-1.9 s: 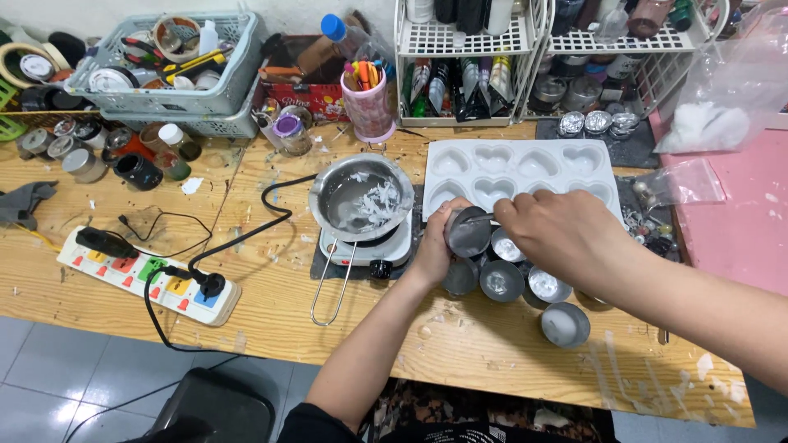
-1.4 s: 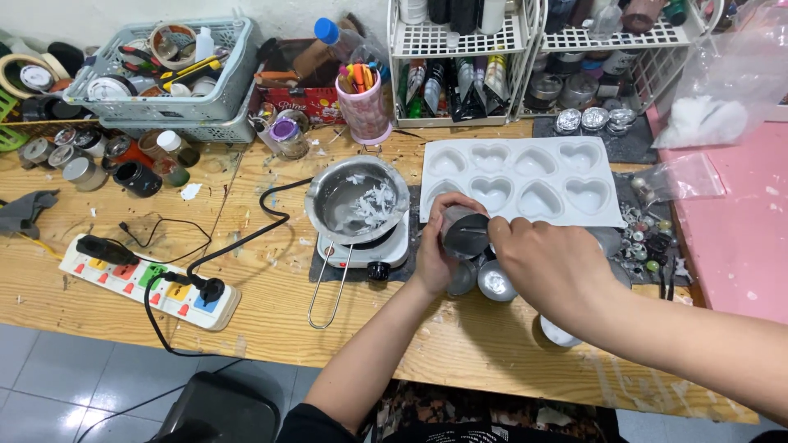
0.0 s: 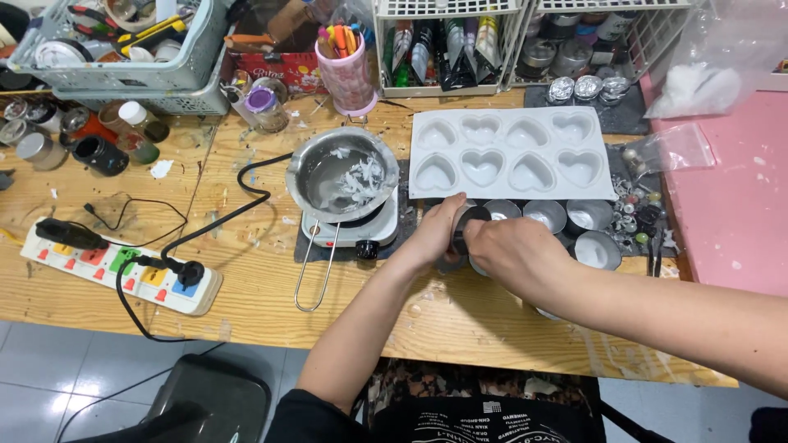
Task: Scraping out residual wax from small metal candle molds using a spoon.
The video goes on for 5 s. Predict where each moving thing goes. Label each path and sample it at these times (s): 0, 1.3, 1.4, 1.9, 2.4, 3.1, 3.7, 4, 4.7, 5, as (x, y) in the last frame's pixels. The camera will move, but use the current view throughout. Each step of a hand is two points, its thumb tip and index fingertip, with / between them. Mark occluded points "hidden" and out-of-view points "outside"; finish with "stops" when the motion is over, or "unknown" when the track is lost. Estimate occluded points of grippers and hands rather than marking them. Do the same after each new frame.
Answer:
small round metal candle mold: (468, 229) (467, 210) (463, 207) (469, 212) (468, 221) (479, 235) (447, 204) (452, 203) (449, 211) (459, 203)
metal spoon: hidden (365, 149) (376, 144) (476, 207) (474, 219) (466, 208) (459, 197) (383, 142) (481, 182) (498, 188)
left hand: (458, 192)/(472, 219) (434, 176)/(464, 187) (435, 184)/(457, 179) (438, 185)/(472, 189) (450, 188)/(475, 210) (468, 204)/(478, 225) (407, 190)/(443, 187) (416, 185)/(453, 184) (409, 183)/(458, 185) (424, 186)/(458, 176)
right hand: (491, 240)/(496, 240) (354, 182)/(397, 142) (372, 168)/(408, 141) (535, 218)/(513, 200) (516, 220)/(519, 217) (517, 251)/(513, 247) (459, 206)/(479, 230) (367, 154)/(404, 157) (510, 193)/(492, 171) (522, 197)/(517, 178)

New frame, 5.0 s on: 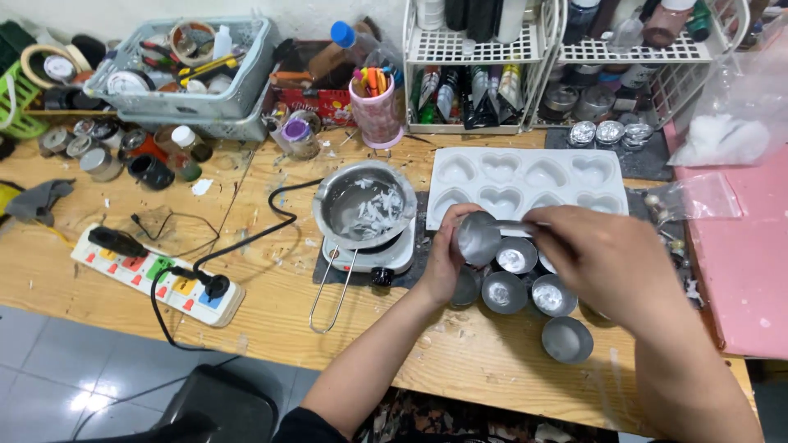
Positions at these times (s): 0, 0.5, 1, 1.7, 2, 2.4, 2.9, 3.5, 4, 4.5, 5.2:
small round metal candle mold: (475, 237) (477, 238) (472, 237) (466, 234) (474, 231) (479, 229) (478, 248) (488, 269) (493, 254) (478, 233) (482, 242)
metal spoon: (511, 226) (492, 235) (486, 248) (480, 243) (483, 232) (481, 230) (478, 245) (493, 251) (504, 255) (430, 179) (471, 218)
left hand: (443, 219)/(477, 211) (443, 220)/(479, 214) (439, 227)/(473, 205) (430, 230)/(468, 205) (447, 239)/(469, 204) (455, 232)/(476, 208) (458, 217)/(490, 238) (484, 237)/(497, 260) (475, 227)/(493, 239) (442, 217)/(471, 216) (449, 225)/(485, 218)
right hand: (534, 237)/(529, 219) (525, 245)/(515, 227) (520, 260)/(524, 253) (507, 260)/(516, 254) (518, 255)/(516, 243) (513, 250)/(516, 248) (505, 261)/(508, 255) (517, 288)/(516, 281) (495, 268)/(507, 275) (423, 183)/(436, 191) (494, 221)/(487, 204)

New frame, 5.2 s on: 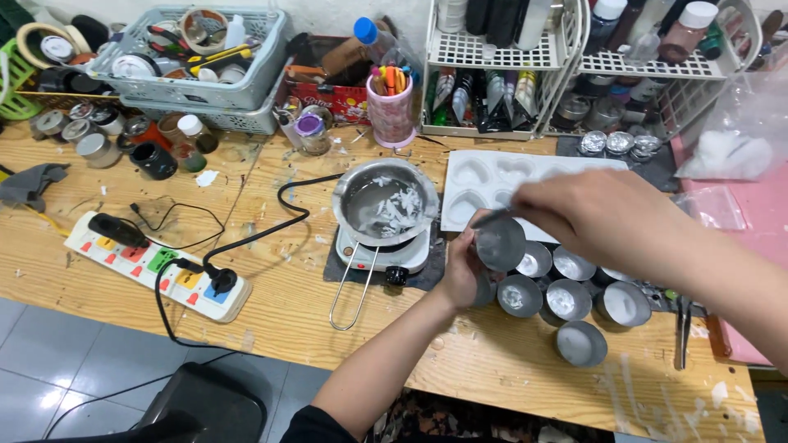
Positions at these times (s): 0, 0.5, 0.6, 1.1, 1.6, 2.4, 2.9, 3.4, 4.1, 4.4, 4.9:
small round metal candle mold: (499, 242) (510, 256) (509, 255) (509, 267) (521, 278) (496, 242) (499, 249) (509, 243) (510, 249) (510, 249) (515, 245)
metal spoon: (497, 217) (518, 256) (517, 252) hidden hidden (471, 185) (467, 163) (554, 228) (553, 246) (528, 257) (518, 252)
left hand: (466, 225)/(502, 218) (490, 224)/(514, 264) (487, 222)/(510, 268) (504, 233)/(511, 271) (514, 249)/(518, 262) (465, 223)/(496, 219) (466, 225)/(511, 229) (482, 230)/(510, 220) (482, 230)/(506, 223) (484, 233)/(511, 223) (494, 235)/(515, 224)
right hand: (522, 221)/(514, 204) (585, 268)/(548, 236) (600, 269)/(555, 232) (555, 264)/(551, 249) (555, 300)/(545, 282) (471, 185)/(490, 214) (460, 184)/(478, 171) (579, 247)/(574, 228) (579, 255)/(578, 245) (567, 276)/(563, 264) (549, 276)/(551, 270)

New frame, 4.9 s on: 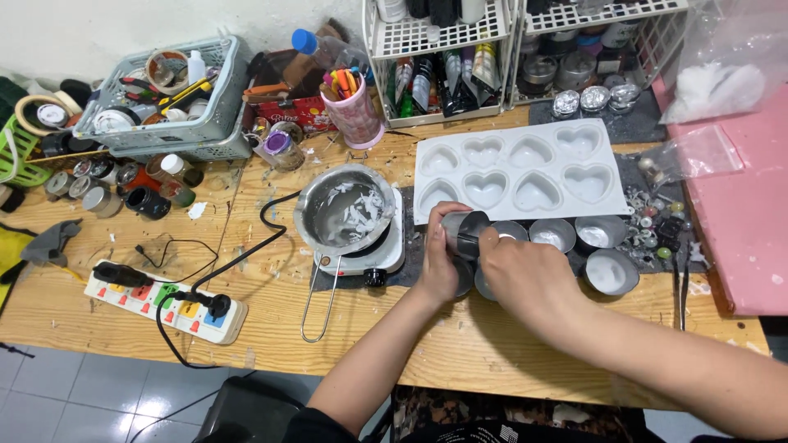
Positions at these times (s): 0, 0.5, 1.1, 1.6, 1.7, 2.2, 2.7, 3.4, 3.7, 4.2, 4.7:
small round metal candle mold: (464, 233) (457, 239) (474, 254) (476, 256) (474, 249) (464, 234) (471, 230) (462, 234) (456, 233) stops
metal spoon: (469, 239) hidden hidden hidden hidden (471, 240) (372, 182) (476, 184) (499, 208) (463, 231) (462, 235)
left hand: (439, 226)/(464, 211) (438, 216)/(467, 226) (465, 230)/(472, 253) (457, 225)/(474, 252) (455, 229)/(472, 248) (432, 214)/(458, 221) (440, 207)/(463, 222) (434, 206)/(471, 214) (424, 209)/(463, 211) (429, 209)/(460, 207) (427, 230)/(458, 206)
right hand: (501, 258)/(503, 251) (482, 256)/(482, 248) (487, 270)/(487, 263) (498, 272)/(497, 270) (505, 270)/(504, 268) (469, 245)/(486, 267) (364, 200)/(390, 180) (492, 195)/(488, 195) (525, 214)/(513, 199) (490, 244)/(488, 222) (507, 257)/(489, 219)

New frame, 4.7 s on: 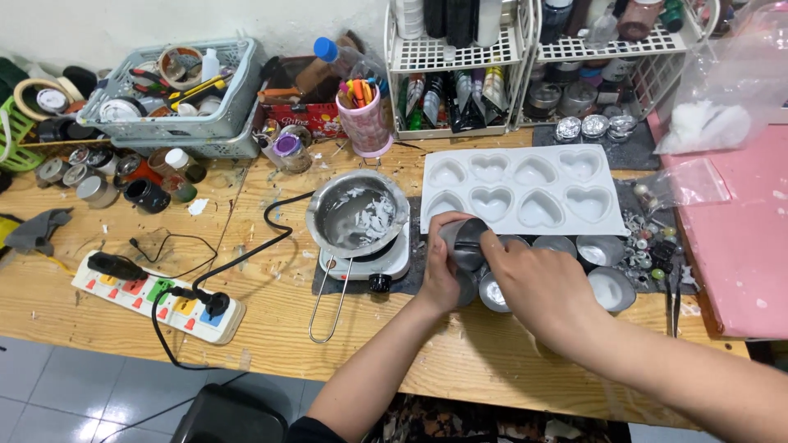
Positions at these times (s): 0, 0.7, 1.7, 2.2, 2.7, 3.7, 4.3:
small round metal candle mold: (464, 242) (466, 240) (482, 274) (496, 270) (477, 253) (481, 267) (492, 272)
metal spoon: (469, 246) (462, 237) (490, 266) (504, 281) (466, 206) (489, 266) hidden
left hand: (436, 239)/(465, 218) (435, 227)/(470, 227) (481, 247)/(479, 286) (478, 240)/(499, 253) (446, 230)/(485, 243) (455, 246)/(492, 247) (471, 240)/(495, 258)
right hand: (513, 270)/(497, 232) (490, 255)/(492, 248) (516, 303)/(506, 280) (499, 280)/(505, 275) (467, 213)/(474, 232) (534, 284)/(524, 259) (517, 294)/(515, 287)

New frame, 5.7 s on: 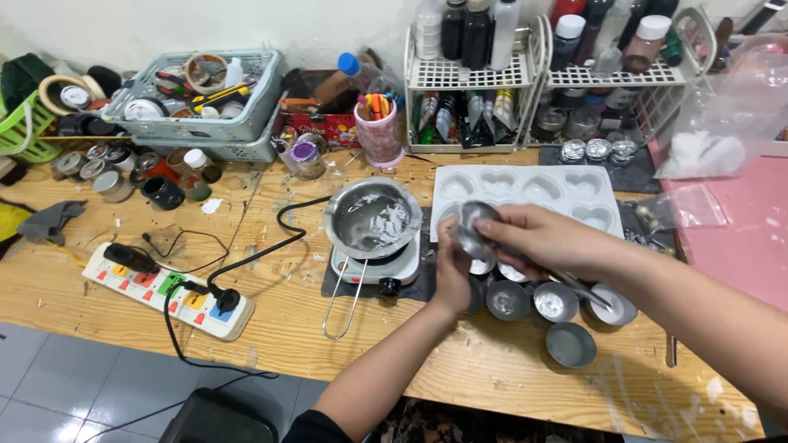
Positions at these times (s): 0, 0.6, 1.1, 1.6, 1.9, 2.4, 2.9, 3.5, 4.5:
small round metal candle mold: (469, 235) (482, 246) (485, 249) (475, 253) (477, 252) stops
metal spoon: (480, 226) (404, 181) (402, 180) (514, 220) (491, 237) (485, 248) (489, 249) (489, 244) (488, 241)
left hand: (439, 235)/(462, 217) (449, 229)/(475, 216) (448, 232)/(475, 219) (449, 226)/(484, 234) (449, 225)/(481, 231) (461, 236)/(482, 243) stops
right hand: (481, 225)/(484, 249) (395, 212)/(425, 178) (387, 217)/(432, 178) (527, 226)/(518, 218) (528, 253)/(525, 243) (512, 256)/(510, 248) (517, 251)/(504, 236) (502, 247)/(508, 250) (501, 246)/(512, 247)

